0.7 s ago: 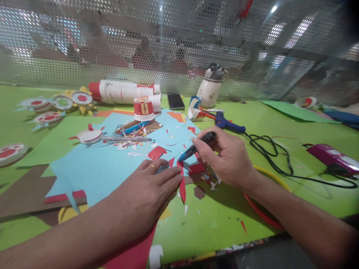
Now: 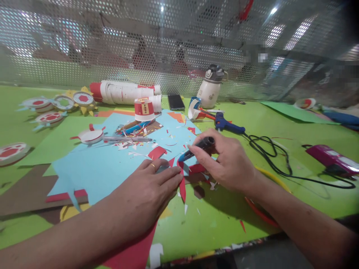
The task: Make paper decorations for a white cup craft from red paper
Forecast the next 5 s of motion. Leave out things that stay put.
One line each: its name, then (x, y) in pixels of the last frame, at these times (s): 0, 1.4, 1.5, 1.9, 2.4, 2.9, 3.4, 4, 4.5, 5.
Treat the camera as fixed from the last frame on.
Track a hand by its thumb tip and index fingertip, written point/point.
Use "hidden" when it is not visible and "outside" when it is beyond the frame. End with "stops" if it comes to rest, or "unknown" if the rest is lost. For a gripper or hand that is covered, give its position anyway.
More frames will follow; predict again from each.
blue and black marker pen: (196, 149) (203, 146) (203, 147) (204, 144) (203, 145) (201, 146) (200, 147) (201, 148) (202, 149) (217, 142)
right hand: (192, 148)/(195, 148) (201, 137)/(206, 144) (201, 138)/(206, 145) (203, 135)/(206, 142) (201, 137)/(204, 143) (199, 138)/(202, 144) (195, 139)/(201, 145) (193, 143)/(207, 151) (194, 144)/(207, 151) (208, 134)/(225, 150)

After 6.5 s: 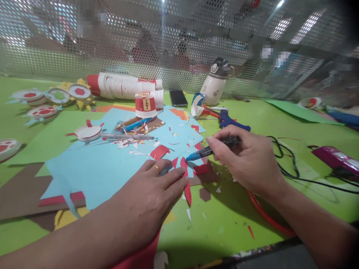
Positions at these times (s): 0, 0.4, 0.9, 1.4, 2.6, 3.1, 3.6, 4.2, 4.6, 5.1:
blue and black marker pen: (212, 149) (211, 150) (210, 152) (209, 155) (235, 137) (242, 85) (213, 79) (203, 92) (208, 87) (208, 87)
left hand: (172, 194)/(190, 181) (172, 196)/(191, 181) (170, 195)/(190, 182) (172, 194)/(191, 180) (172, 193)/(192, 180) (181, 198)/(194, 188) (182, 189)/(186, 185) unknown
right hand: (208, 140)/(213, 147) (206, 142)/(211, 148) (204, 145)/(208, 150) (207, 149)/(209, 155) (239, 119)/(236, 135) (251, 65)/(242, 82) (214, 71)/(217, 71) (203, 81)/(207, 81) (216, 99)/(214, 109) (191, 171)/(189, 162)

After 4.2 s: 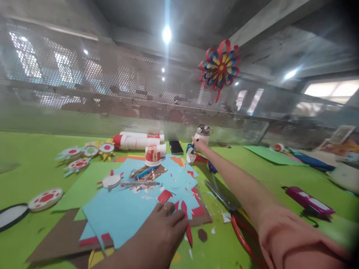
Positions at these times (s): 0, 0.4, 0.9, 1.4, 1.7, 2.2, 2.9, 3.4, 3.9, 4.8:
red paper petal cutout: (188, 223) (188, 223) (190, 226) (190, 224) (186, 212) (173, 198) (176, 203) (177, 205) (179, 208) (187, 195)
right hand: (194, 138)/(196, 137) (202, 154)/(203, 159) (191, 211)/(188, 204) (191, 207)/(193, 205) (191, 202)/(193, 199) (176, 196)/(178, 200) (178, 199)/(180, 204) (184, 193)/(185, 191) (183, 195)/(183, 202) (187, 185)/(191, 189)

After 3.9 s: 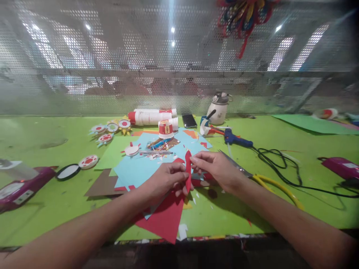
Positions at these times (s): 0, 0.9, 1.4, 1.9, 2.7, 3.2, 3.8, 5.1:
red paper petal cutout: (188, 171) (197, 162) (198, 162) (197, 159) (197, 161) stops
small white paper stick: hidden hidden hidden hidden hidden hidden (86, 153) (93, 146)
left hand: (192, 175)/(190, 180) (153, 134)/(154, 140) (127, 141)/(124, 144) (129, 128)/(128, 132) (86, 142)/(83, 145) (87, 165)/(99, 153) (85, 157)/(91, 148) (90, 156)/(90, 160)
right hand: (191, 161)/(193, 167) (197, 152)/(201, 157) (198, 154)/(202, 158) (197, 153)/(202, 157) (197, 155)/(200, 155) unknown

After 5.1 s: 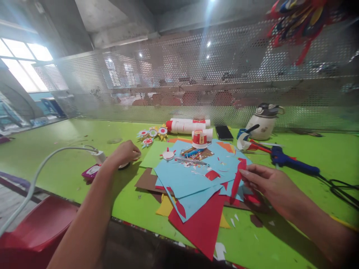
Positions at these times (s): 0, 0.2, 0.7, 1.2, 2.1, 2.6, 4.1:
red paper petal cutout: (237, 179) (238, 179) (239, 180) (235, 188) (237, 184) (236, 184) (217, 166)
small white paper stick: (143, 147) (145, 146) (219, 161) (228, 180) (231, 178) (237, 181) (221, 166)
blue hot glue gun: (290, 161) (290, 161) (290, 161) (290, 161) (290, 161) (290, 161) (281, 156)
left hand: (140, 154)/(139, 157) (147, 149)/(144, 152) (226, 168)/(224, 175) (240, 187)/(231, 187) (240, 182)/(232, 177) (245, 184)/(231, 178) (225, 168)/(215, 166)
right hand: (239, 172)/(242, 173) (239, 172)/(243, 175) (244, 170)/(244, 174) (236, 177)/(238, 182) (238, 173)/(241, 179) (236, 173)/(239, 180) (282, 160)/(283, 155)

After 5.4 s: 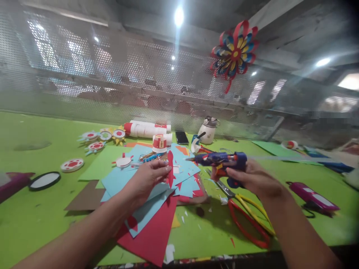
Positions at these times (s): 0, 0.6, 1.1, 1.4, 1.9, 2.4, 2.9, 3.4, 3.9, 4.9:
blue hot glue gun: (223, 162) (207, 172) (206, 172) (206, 173) (205, 173) (206, 174) (206, 173) (205, 173) (209, 174) (218, 154)
right hand: (225, 171)/(218, 174) (206, 181)/(205, 188) (206, 180)/(207, 188) (207, 181)/(210, 191) (206, 180)/(212, 192) (207, 182)/(209, 191) (206, 181)/(205, 186) (207, 180)/(207, 190) (210, 182)/(216, 194) (217, 156)/(218, 153)

